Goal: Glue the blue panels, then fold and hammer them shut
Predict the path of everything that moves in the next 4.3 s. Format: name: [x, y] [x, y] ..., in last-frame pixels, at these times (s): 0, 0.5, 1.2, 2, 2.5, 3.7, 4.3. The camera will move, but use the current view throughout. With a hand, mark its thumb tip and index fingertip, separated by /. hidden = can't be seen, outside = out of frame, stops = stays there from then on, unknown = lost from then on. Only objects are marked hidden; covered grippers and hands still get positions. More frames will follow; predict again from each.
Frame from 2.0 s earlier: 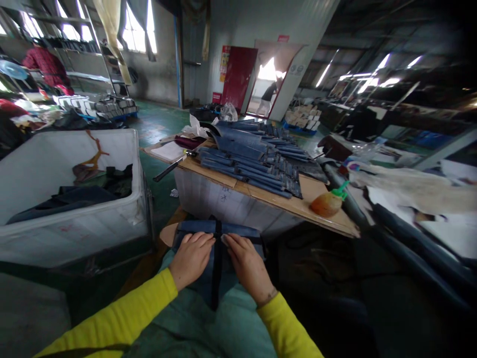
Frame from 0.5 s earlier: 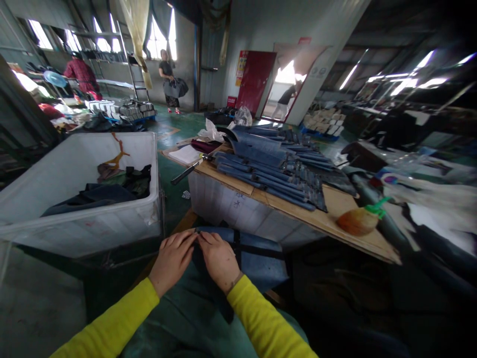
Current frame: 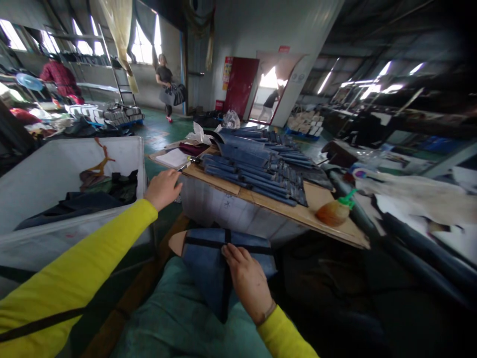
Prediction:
black-handled hammer: [185, 166] [184, 168] [203, 259] [205, 264] [224, 258] hidden [183, 168]
small gray-white scraper: [224, 250] [226, 262] [234, 267] [236, 269] [237, 269] [239, 271] [261, 264]
left hand: [182, 185]/[182, 177] [178, 179]/[175, 181] [170, 274]/[176, 263] [174, 279]/[180, 265] [196, 276]/[200, 264] unknown
right hand: [232, 261]/[222, 248] [236, 276]/[226, 259] [243, 282]/[233, 265] [243, 284]/[236, 266] [245, 285]/[238, 267] [247, 285]/[239, 268] [266, 274]/[263, 257]

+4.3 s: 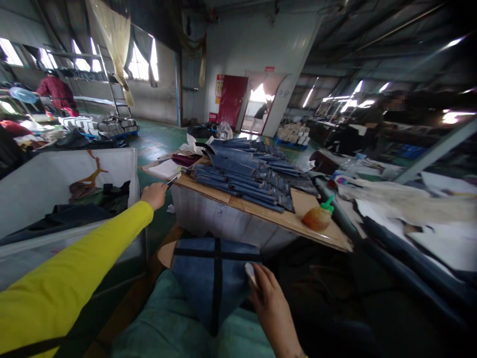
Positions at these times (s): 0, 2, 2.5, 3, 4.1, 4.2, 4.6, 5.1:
black-handled hammer: [174, 179] [169, 187] stops
blue leather panel with black seams: [216, 276] hidden hidden hidden [80, 213] stops
blue leather panel with black seams: hidden outside outside [236, 339] [204, 216] [196, 204] [180, 214] [218, 269]
small gray-white scraper: [250, 271] hidden outside [268, 334] [317, 240] [301, 231] [240, 199] [287, 269]
right hand: [254, 281]/[252, 264] outside unknown

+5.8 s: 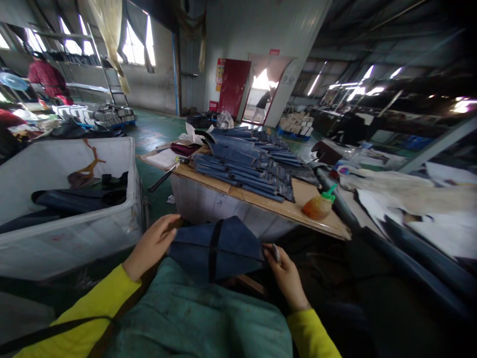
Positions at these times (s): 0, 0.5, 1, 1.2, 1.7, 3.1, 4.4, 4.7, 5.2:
blue leather panel with black seams: [216, 249] [212, 253] [213, 255] [214, 256] [214, 253] [211, 256] [209, 259] [207, 254] [205, 260]
small gray-white scraper: [276, 253] [268, 245] [273, 260] [274, 262] [274, 263] [225, 248] [212, 246] [207, 240] [199, 245]
left hand: [175, 231]/[180, 219] [244, 259]/[254, 248] [242, 262]/[252, 250] [243, 261]/[250, 253] [259, 267]/[260, 253] [218, 257]/[224, 249] [203, 259]/[210, 250] [203, 258]/[209, 251] [190, 257]/[198, 245]
right hand: [264, 253]/[262, 246] [259, 243]/[256, 242] [262, 258]/[258, 255] [263, 260]/[259, 257] [270, 265]/[265, 256] [231, 263]/[223, 245] [218, 251]/[210, 249] [215, 249]/[206, 241] [206, 255]/[197, 243]

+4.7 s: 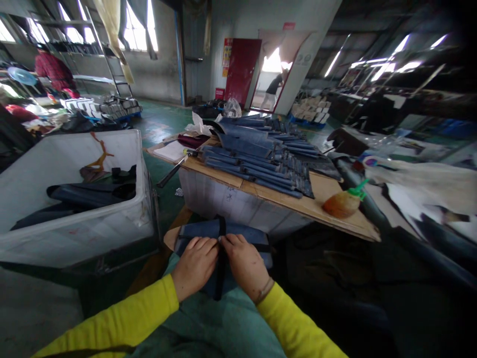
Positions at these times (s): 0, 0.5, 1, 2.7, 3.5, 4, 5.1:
black-handled hammer: [175, 169] [175, 169] [175, 169] [175, 167] [199, 261] [210, 251] [204, 248]
blue leather panel with black seams: [221, 254] [219, 260] [221, 252] [228, 257] [231, 262] stops
small gray-white scraper: [221, 239] [212, 244] [186, 238] [238, 260] [240, 268] stops
left hand: [217, 258]/[223, 250] [204, 257]/[211, 244] [178, 252]/[186, 241] [176, 177]/[173, 182] [177, 280]/[180, 272] [184, 275]/[189, 266] [184, 272]/[188, 261]
right hand: [230, 249]/[219, 240] [220, 254]/[211, 242] [193, 248]/[186, 237] [247, 276]/[238, 257] [250, 287]/[241, 265] [254, 290]/[243, 268] [255, 288]/[243, 266]

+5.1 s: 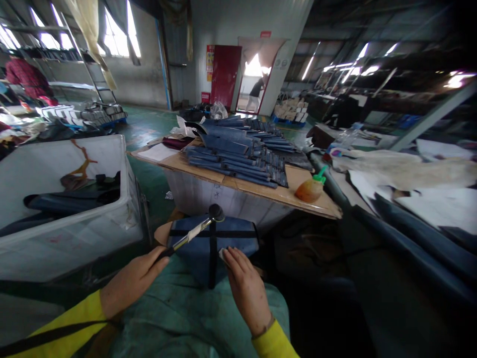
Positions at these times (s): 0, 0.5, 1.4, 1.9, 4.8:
black-handled hammer: [186, 239] [223, 244] [157, 249] [155, 174] [154, 169]
blue leather panel with black seams: [212, 251] [213, 252] [213, 250] [214, 249] [84, 191]
small gray-white scraper: [222, 254] [223, 255] [224, 252] [229, 250] [450, 257]
left hand: [167, 261]/[172, 252] [206, 256]/[203, 258] [133, 275]/[141, 270] [153, 188]/[154, 182] [215, 210]/[225, 188]
right hand: [234, 270]/[223, 252] [233, 267]/[223, 251] [233, 266]/[225, 250] [239, 264]/[230, 243] [413, 239]/[377, 229]

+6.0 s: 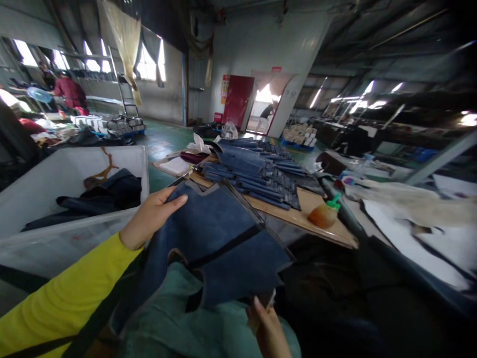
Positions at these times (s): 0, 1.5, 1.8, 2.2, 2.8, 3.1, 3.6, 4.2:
blue leather panel with black seams: [212, 249] [226, 269] [228, 269] [223, 261] [224, 259] [226, 258] [223, 257] [221, 260]
small gray-white scraper: [271, 299] [277, 251] [280, 263] [279, 277] [280, 280] [284, 262] [266, 251] [247, 250]
left hand: [190, 196]/[191, 191] [173, 222]/[174, 211] [221, 243]/[231, 237] [253, 261]/[263, 250] [263, 263]/[268, 256] [267, 264]/[270, 255] [259, 262]/[264, 257] [238, 258]/[245, 251]
right hand: [263, 295]/[255, 283] [270, 256]/[266, 251] [272, 267]/[268, 264] [273, 274]/[269, 268] [273, 281]/[270, 268] [285, 272]/[284, 255] [273, 263]/[264, 250] [254, 264]/[246, 249]

